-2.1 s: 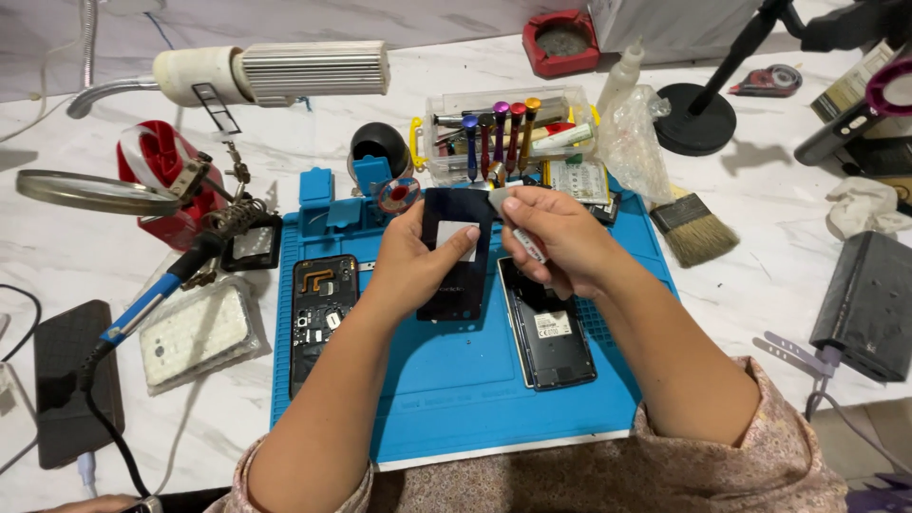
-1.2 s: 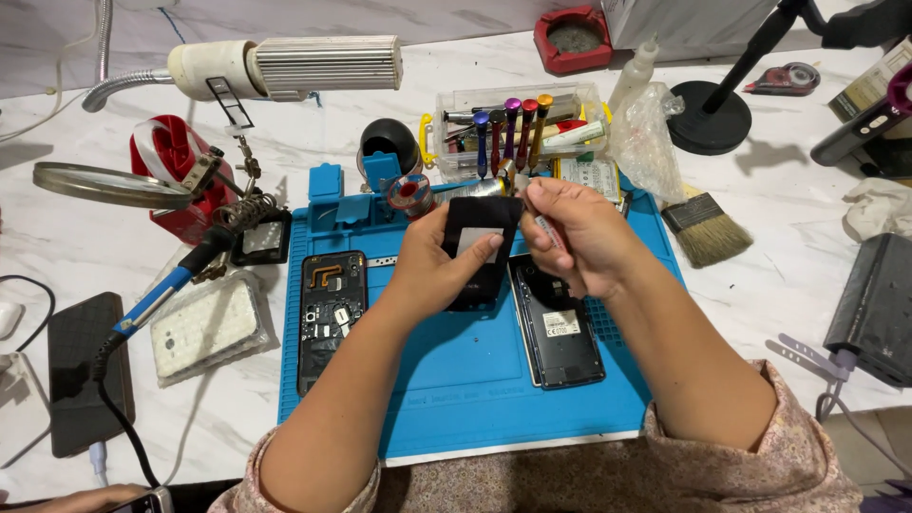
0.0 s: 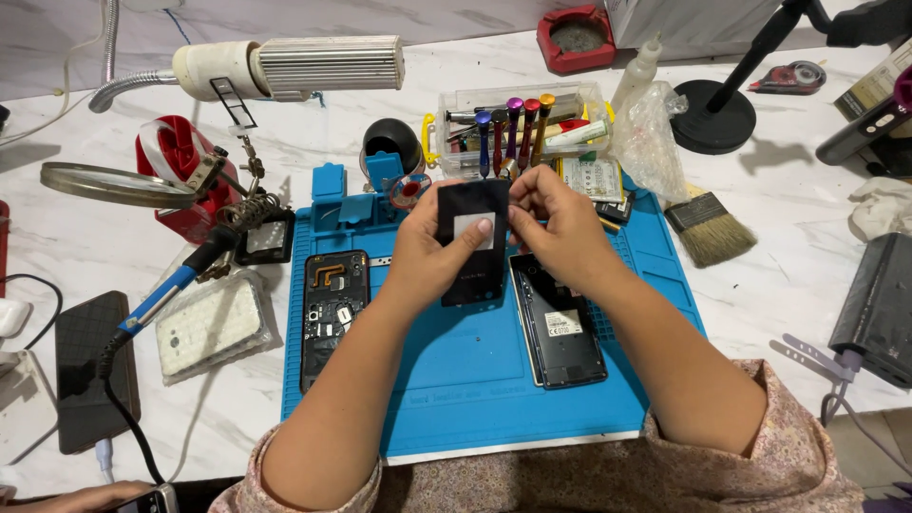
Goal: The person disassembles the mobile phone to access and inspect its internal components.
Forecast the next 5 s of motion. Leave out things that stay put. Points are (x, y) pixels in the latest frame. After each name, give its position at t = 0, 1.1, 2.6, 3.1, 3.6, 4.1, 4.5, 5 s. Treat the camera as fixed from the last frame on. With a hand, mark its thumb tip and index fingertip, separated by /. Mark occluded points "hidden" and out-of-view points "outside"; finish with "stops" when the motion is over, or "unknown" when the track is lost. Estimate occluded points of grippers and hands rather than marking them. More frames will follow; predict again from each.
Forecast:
black phone back cover with white sticker: (473, 242) (456, 230) (474, 241) (460, 210) (412, 183) (415, 211) (424, 210) (435, 211)
flat metal pry tool: (513, 228) (523, 208) (546, 193) (548, 179) (493, 229) (460, 269) (452, 275) (445, 289)
left hand: (492, 223)/(484, 204) (468, 199)/(467, 201) (472, 227)/(482, 204) (439, 185)/(451, 177) (404, 179)/(397, 148) (336, 161)/(434, 147) (370, 176)/(448, 171) (379, 173)/(459, 164)
right hand: (511, 210)/(512, 199) (510, 216)/(525, 200) (548, 227)/(544, 170) (539, 171)/(543, 156) (500, 239)/(487, 217) (462, 262)/(475, 276) (459, 274)/(467, 280) (451, 289)/(461, 301)

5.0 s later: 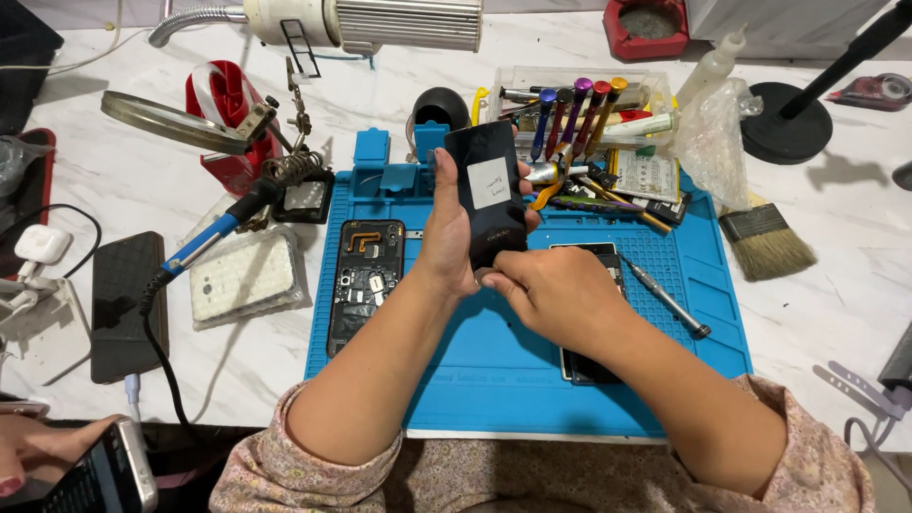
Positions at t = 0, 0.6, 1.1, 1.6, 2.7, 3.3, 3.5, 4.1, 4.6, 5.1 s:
black phone back cover with white sticker: (489, 194) (494, 197) (479, 196) (484, 199) (481, 196) (498, 208) (491, 204) (481, 198) (487, 217) (487, 218)
flat metal pry tool: (486, 275) (490, 276) (505, 264) (495, 274) (508, 261) (515, 244) (517, 238) (524, 220) (488, 261) (495, 273)
left hand: (437, 147)/(519, 147) (444, 157)/(530, 162) (421, 143)/(509, 145) (427, 154)/(510, 143) (423, 150)/(505, 126) (458, 158)/(536, 160) (455, 164)/(510, 142) (428, 167)/(496, 123) (436, 157)/(508, 126) (453, 156)/(495, 133)
right hand: (493, 276)/(501, 289) (498, 274)/(511, 290) (511, 261)/(524, 274) (500, 274)/(513, 286) (513, 257)/(524, 270) (485, 265)/(497, 268) (515, 239)/(527, 259) (536, 232)/(535, 212) (496, 274)/(486, 253) (500, 280)/(489, 264)

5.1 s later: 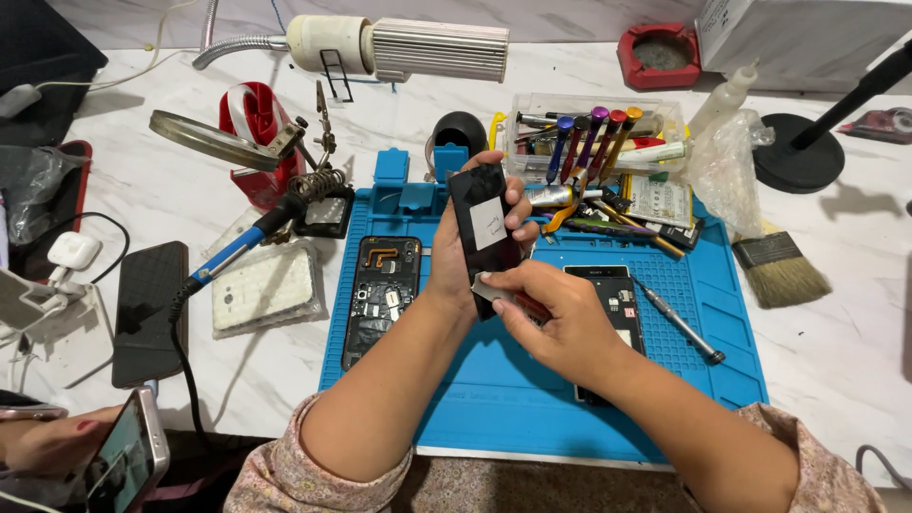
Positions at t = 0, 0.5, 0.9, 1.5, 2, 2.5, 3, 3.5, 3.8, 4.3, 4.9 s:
black phone back cover with white sticker: (487, 237) (493, 241) (490, 241) (515, 255) (521, 289) (523, 291) (523, 289) (524, 289) (521, 286) (521, 293) (534, 268)
flat metal pry tool: (493, 291) (502, 286) (500, 284) (515, 266) (524, 274) (512, 292) (513, 296) (508, 295) (506, 296) (522, 284) (608, 220)
left hand: (457, 176)/(498, 155) (467, 179)/(504, 162) (465, 183)/(495, 167) (497, 178)/(550, 203) (549, 211)/(576, 234) (561, 215)/(580, 228) (559, 210)/(579, 225) (559, 212)/(580, 222) (564, 207)/(577, 240) (551, 223)/(578, 243) (513, 195)/(582, 206)
right hand: (498, 298)/(488, 281) (502, 289)/(492, 272) (499, 290)/(491, 274) (523, 275)/(521, 264) (535, 270)/(540, 272) (523, 288)/(527, 292) (519, 292)/(524, 292) (517, 291)/(521, 289) (515, 294)/(516, 291) (534, 280)/(541, 277) (590, 216)/(599, 250)

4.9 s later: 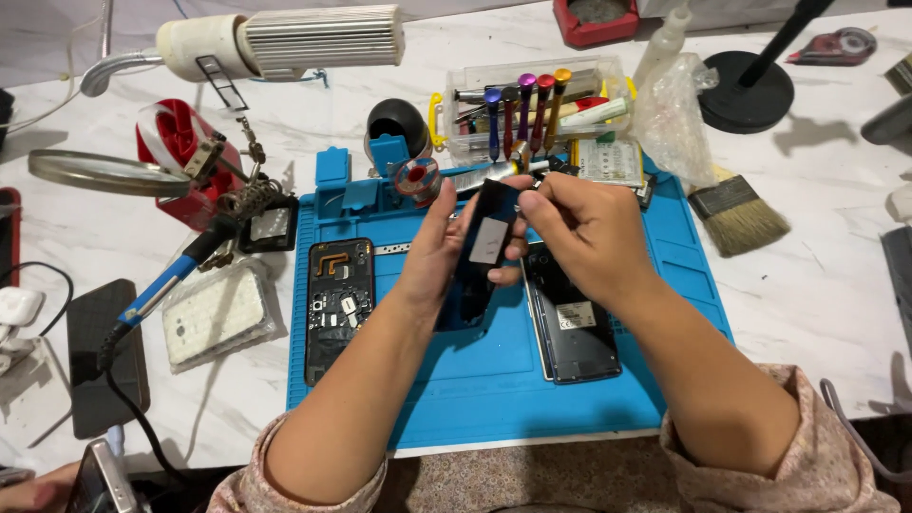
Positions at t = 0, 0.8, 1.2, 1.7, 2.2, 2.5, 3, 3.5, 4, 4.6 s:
black phone back cover with white sticker: (482, 254) (469, 238) (465, 239) (468, 242) (474, 242) (471, 242) (480, 250) (483, 253) (484, 252) (489, 258)
flat metal pry tool: (543, 194) (567, 184) (574, 167) (577, 160) (588, 159) (588, 155) (542, 194) stops
left hand: (445, 181)/(523, 181) (474, 246)/(478, 135) (471, 244)/(473, 132) (466, 226)/(500, 145) (482, 235)/(507, 150) (432, 189)/(511, 162) (442, 186)/(521, 194) (446, 186)/(526, 205) (449, 182)/(533, 202) (472, 200)/(532, 233)
right hand: (523, 192)/(540, 226) (543, 175)/(549, 207) (539, 175)/(578, 185) (555, 161)/(566, 172) (540, 175)/(570, 165) (565, 156)/(569, 161) (540, 196)/(527, 192) (548, 196)/(533, 190) (547, 193)/(535, 186) (543, 201)/(534, 198)

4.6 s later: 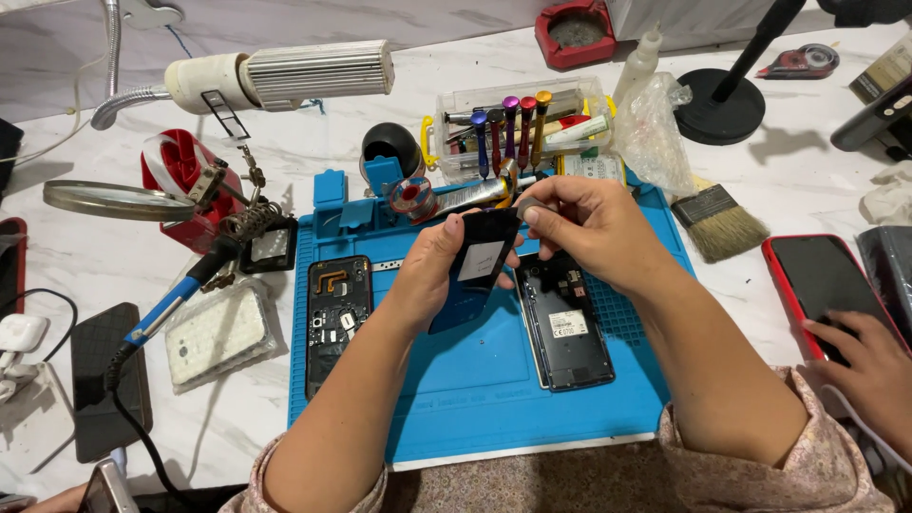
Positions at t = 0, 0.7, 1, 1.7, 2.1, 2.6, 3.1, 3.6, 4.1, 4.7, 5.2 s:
black phone back cover with white sticker: (476, 268) (480, 269) (482, 268) (472, 265) (484, 256) (495, 237) (495, 237) (479, 266) (470, 247) (463, 240) (473, 247)
flat metal pry tool: (530, 211) (531, 221) (529, 222) (522, 227) (525, 224) (524, 222) (522, 224) (528, 221) (546, 232) (509, 212) (509, 207)
left hand: (458, 214)/(516, 243) (479, 231)/(511, 275) (478, 223)/(521, 256) (463, 216)/(509, 261) (473, 221)/(515, 257) (483, 234)/(521, 237) (484, 232)/(522, 252) (464, 218)/(509, 263) (454, 199)/(495, 201) (450, 194)/(482, 195) (464, 202)/(496, 198)
right hand: (526, 213)/(518, 210) (526, 227)/(528, 234) (523, 226)/(525, 229) (516, 237)/(518, 219) (518, 231)/(520, 214) (520, 227)/(522, 211) (516, 230)/(522, 216) (518, 221)/(524, 220) (533, 200)/(516, 182) (508, 214)/(487, 175) (505, 213)/(489, 191)

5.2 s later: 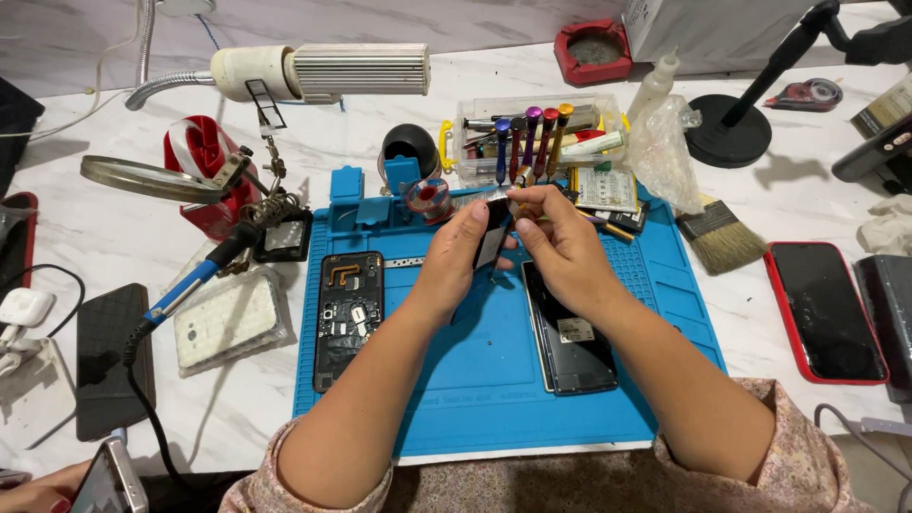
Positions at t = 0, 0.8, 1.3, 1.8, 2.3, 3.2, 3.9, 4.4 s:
black phone back cover with white sticker: (489, 249) (498, 249) (500, 237) (501, 258) (489, 257) (507, 270) (488, 254) (490, 252)
flat metal pry tool: (526, 212) (533, 208) (519, 213) (525, 209) (525, 207) (516, 218) (547, 197) (527, 208)
left hand: (484, 205)/(512, 204) (489, 204)/(526, 205) (496, 212)/(515, 202) (481, 210)/(523, 197) (447, 204)/(507, 197) (491, 215)/(522, 215) (478, 202)/(514, 212) (481, 208)/(513, 206)
right hand: (522, 218)/(508, 196) (529, 212)/(514, 185) (523, 218)/(508, 194) (528, 215)/(514, 198) (534, 211)/(527, 166) (521, 222)/(508, 206) (544, 199)/(529, 175) (530, 213)/(517, 194)

